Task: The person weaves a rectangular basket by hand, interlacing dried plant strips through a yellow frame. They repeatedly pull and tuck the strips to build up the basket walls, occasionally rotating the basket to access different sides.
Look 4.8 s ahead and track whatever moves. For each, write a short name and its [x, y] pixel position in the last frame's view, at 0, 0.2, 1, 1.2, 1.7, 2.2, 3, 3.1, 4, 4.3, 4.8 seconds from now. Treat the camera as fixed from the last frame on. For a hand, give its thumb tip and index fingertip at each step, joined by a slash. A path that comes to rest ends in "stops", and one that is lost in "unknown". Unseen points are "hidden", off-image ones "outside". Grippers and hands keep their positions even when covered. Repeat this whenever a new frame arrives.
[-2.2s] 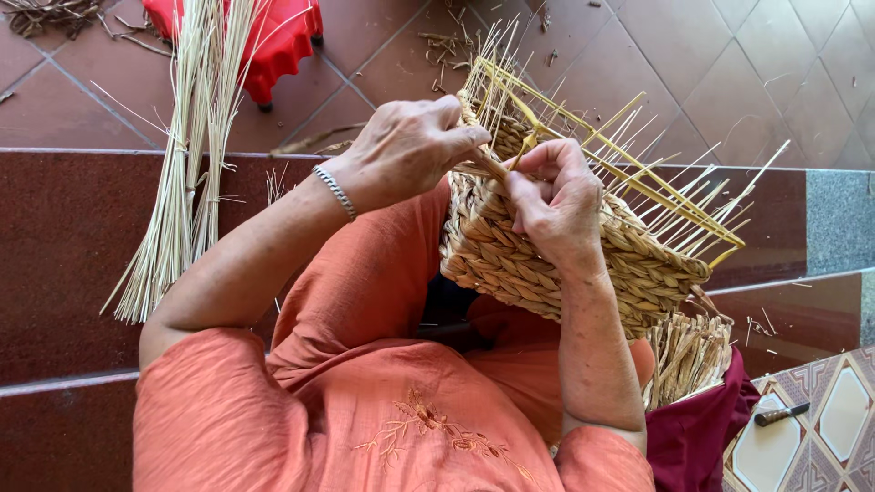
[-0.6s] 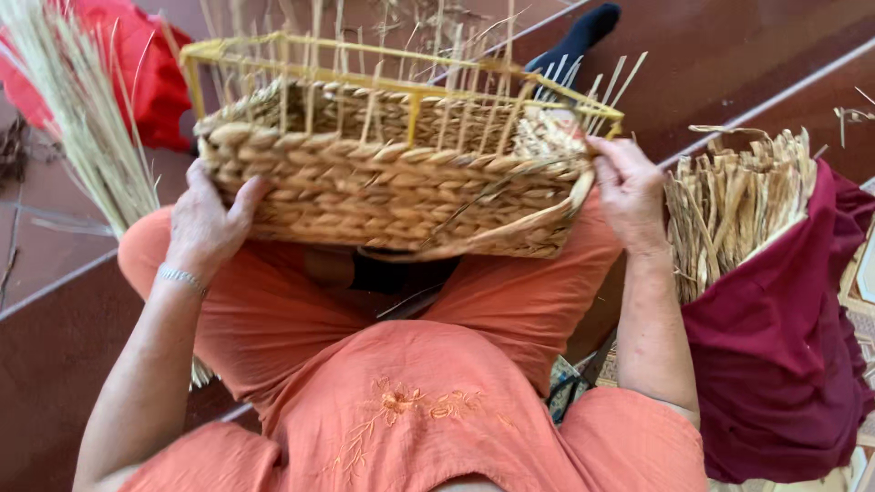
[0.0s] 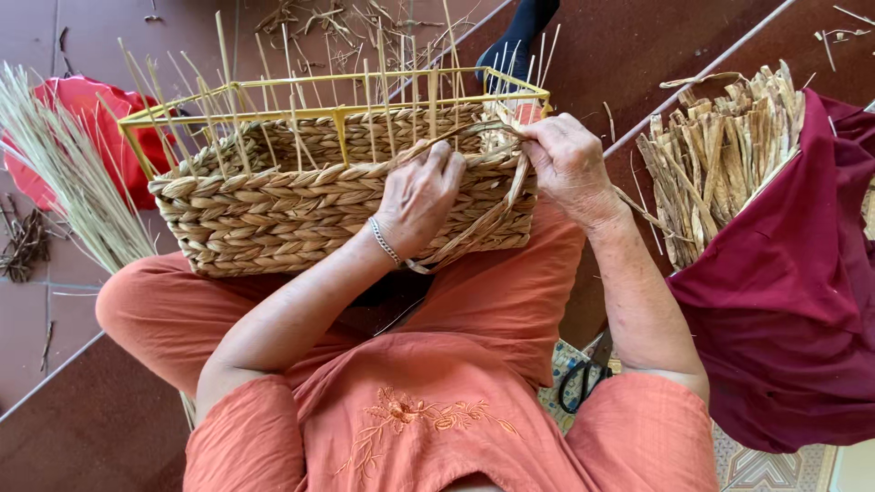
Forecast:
dried plant strip: hidden hidden hidden hidden hidden hidden [614, 183] [593, 198] [360, 175] [312, 185] [320, 201]
left hand: [457, 184]/[456, 159] [420, 129]/[433, 111] [477, 158]/[483, 154] [495, 216]/[496, 193] [424, 180]/[434, 170] [424, 180]/[427, 174] [457, 194]/[466, 168] [493, 213]/[499, 191] [145, 145]/[127, 141] [476, 157]/[469, 156] [493, 187]/[502, 168]
right hand: [518, 143]/[520, 132] [518, 149]/[516, 132] [508, 150]/[505, 140] [501, 160]/[500, 144] [509, 150]/[505, 154] [622, 220]/[629, 213] [608, 194]/[610, 183] [581, 204]/[583, 192] [543, 159]/[546, 150] [523, 153]/[526, 153] [523, 148]/[529, 146]

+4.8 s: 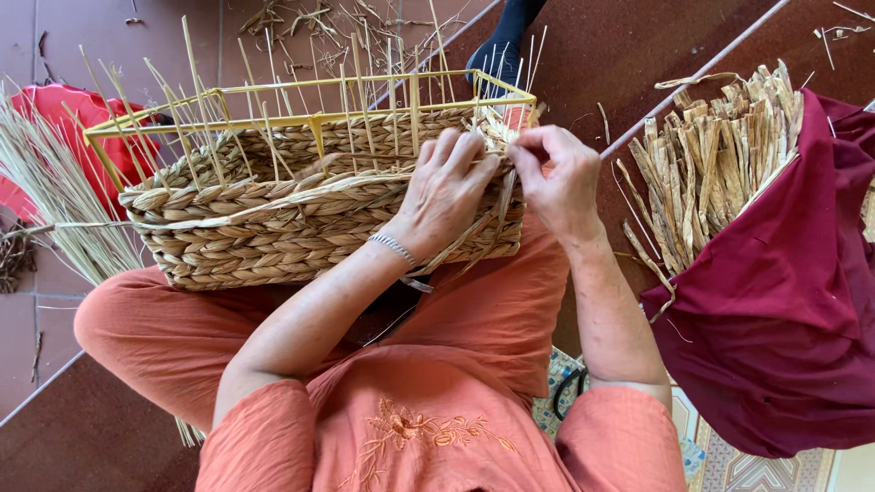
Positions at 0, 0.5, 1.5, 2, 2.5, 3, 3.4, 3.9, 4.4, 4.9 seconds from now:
woven rectangular basket with yellow frame: [321, 189] [322, 192] [321, 188] [321, 186] [328, 187] [326, 184] [326, 181] [327, 183] [332, 183] [339, 180]
dried plant strip: [301, 198] [317, 189] [353, 208] [417, 241] [404, 247] [295, 215] [307, 177] [316, 222] hidden hidden
left hand: [480, 183]/[490, 163] [419, 211]/[435, 199] [449, 162]/[469, 173] [395, 170]/[399, 156] [312, 194]/[305, 163] [405, 175]/[391, 170] [443, 173]/[453, 142] [458, 206]/[457, 200] [380, 173]/[384, 161] [382, 220]/[387, 189]
right hand: [512, 141]/[518, 140] [504, 157]/[488, 142] [486, 151]/[481, 133] [473, 146]/[485, 148] [473, 141]/[495, 107] [474, 183]/[463, 156] [476, 150]/[472, 142] [461, 152]/[458, 141] [456, 141]/[460, 146] [445, 128]/[442, 119]

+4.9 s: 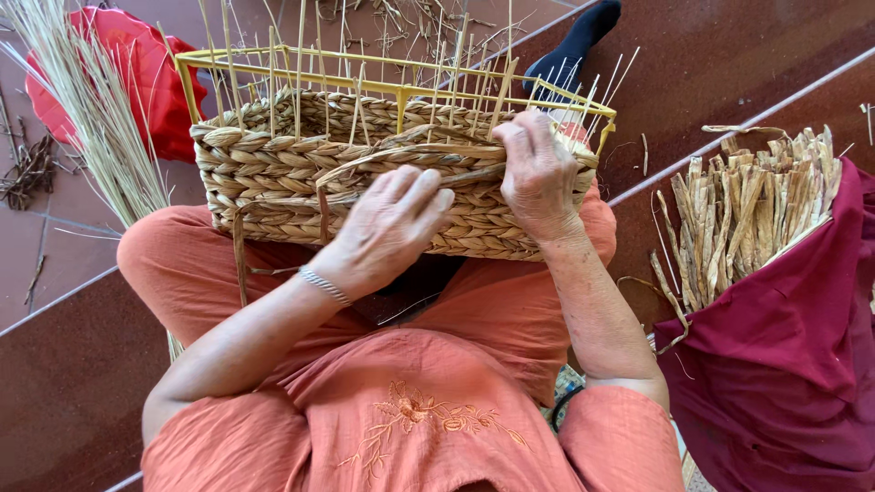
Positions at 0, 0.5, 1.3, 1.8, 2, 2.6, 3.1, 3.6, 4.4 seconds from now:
left hand: [429, 208]/[443, 179] [439, 172]/[455, 154] [474, 171]/[476, 163] [464, 134]/[453, 117] [475, 194]/[481, 174] [419, 184]/[431, 174] [400, 209]/[405, 157] [433, 152]/[447, 122] [467, 192]/[471, 178]
right hand: [505, 131]/[504, 122] [500, 152]/[499, 142] [496, 143]/[497, 134] [513, 135]/[514, 131] [493, 140]/[492, 133] [495, 134]/[504, 144] [500, 131]/[523, 102] [478, 160]/[477, 143] [477, 144]/[477, 133]

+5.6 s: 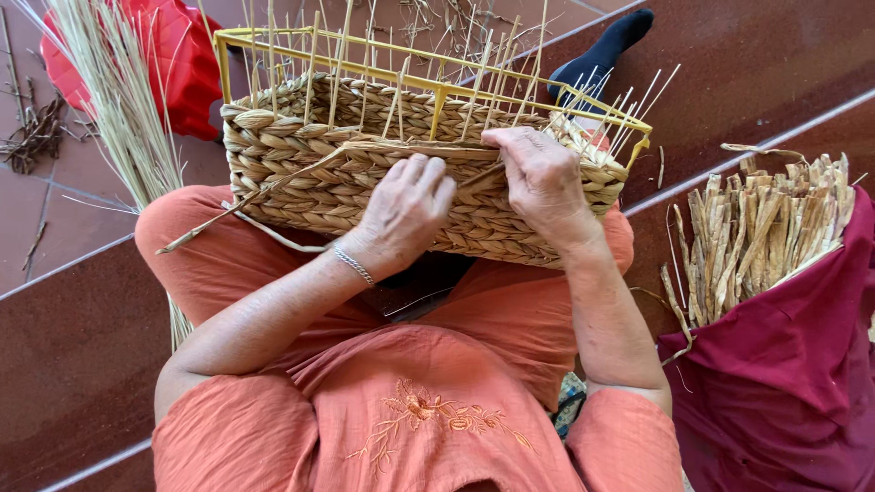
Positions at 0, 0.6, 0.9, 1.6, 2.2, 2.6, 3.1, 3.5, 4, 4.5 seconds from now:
woven rectangular basket with yellow frame: [424, 154] [426, 153] [425, 151] [422, 158] [404, 175] [403, 171] [428, 158] [422, 151] [415, 153] [423, 151]
dried plant strip: hidden hidden hidden hidden hidden [685, 259] [496, 269] [280, 175] [349, 138] [353, 128]
left hand: [442, 193]/[447, 180] [477, 137]/[472, 119] [454, 113]/[461, 127] [433, 164]/[440, 152] [395, 174]/[367, 180] [400, 174]/[386, 164] [404, 185]/[420, 175] unknown
right hand: [502, 150]/[490, 132] [505, 147]/[498, 135] [500, 139]/[496, 127] [476, 135]/[479, 130] [684, 242]/[692, 240] [688, 235]/[683, 241] [463, 224]/[463, 220] [486, 143]/[493, 125] [498, 171]/[502, 167] [501, 133]/[520, 102]

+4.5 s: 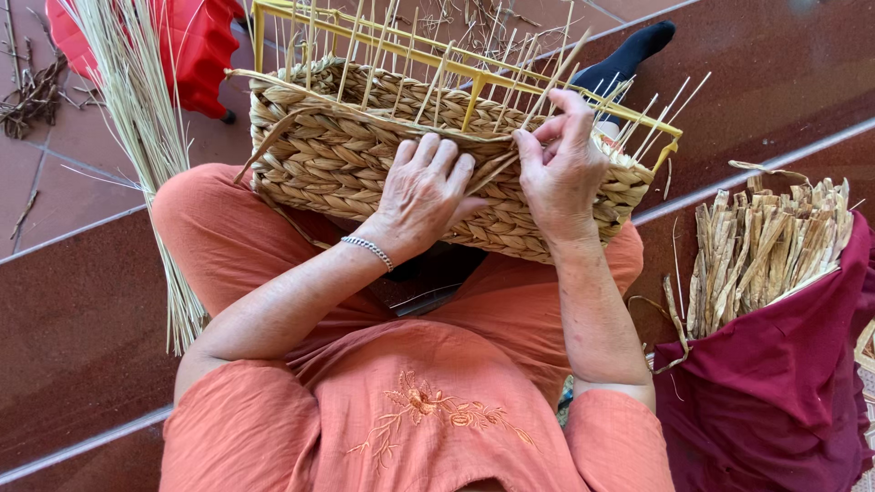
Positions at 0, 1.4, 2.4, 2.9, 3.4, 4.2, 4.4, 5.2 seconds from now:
dried plant strip: [376, 115] [339, 90] [332, 116] [364, 16] [356, 68] hidden hidden hidden
left hand: [475, 194]/[468, 164] [468, 170]/[476, 165] [424, 155]/[421, 144] [465, 137]/[474, 122] [454, 118]/[482, 97] [438, 124]/[453, 92] [454, 142]/[453, 115] [340, 83]/[354, 101]
right hand: [523, 132]/[546, 102] [497, 134]/[498, 123] [483, 144]/[477, 123] [490, 117]/[502, 96] [468, 122]/[479, 131] [488, 115]/[492, 93] [507, 126]/[505, 115] [628, 182]/[647, 155]

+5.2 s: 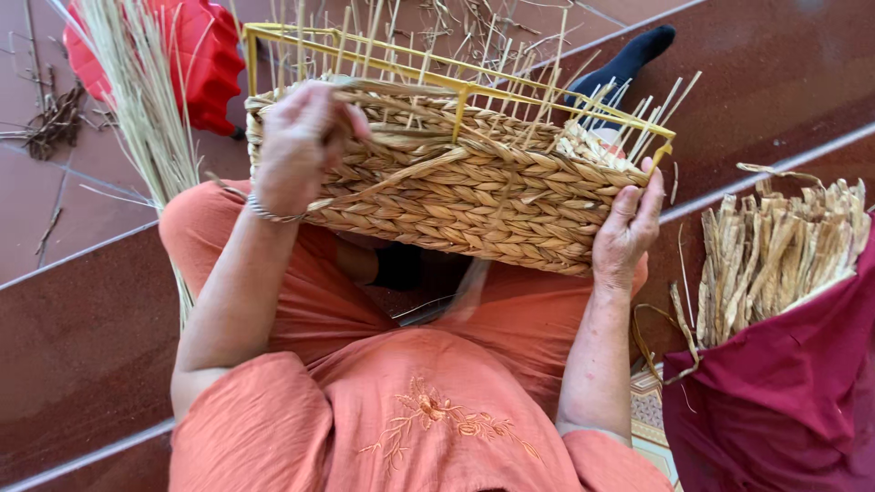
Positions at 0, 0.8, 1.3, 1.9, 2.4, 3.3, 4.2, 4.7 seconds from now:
woven rectangular basket with yellow frame: [448, 161] [454, 158] [480, 155] [474, 145] [481, 153] [475, 155] [472, 173] [436, 181]
left hand: [338, 100]/[352, 117] [224, 84]/[229, 77] [266, 124]/[281, 109] [267, 123]/[282, 102] [290, 163]/[292, 138] [446, 127]/[446, 113] [372, 167]/[368, 164] [320, 189]/[315, 187]
right hand: [630, 188]/[650, 160] [640, 185]/[656, 159] [669, 142]/[661, 121] [492, 169]/[486, 146] [478, 150]/[480, 146] [477, 139]/[473, 131] [450, 148]/[457, 137] [717, 265]/[728, 262]

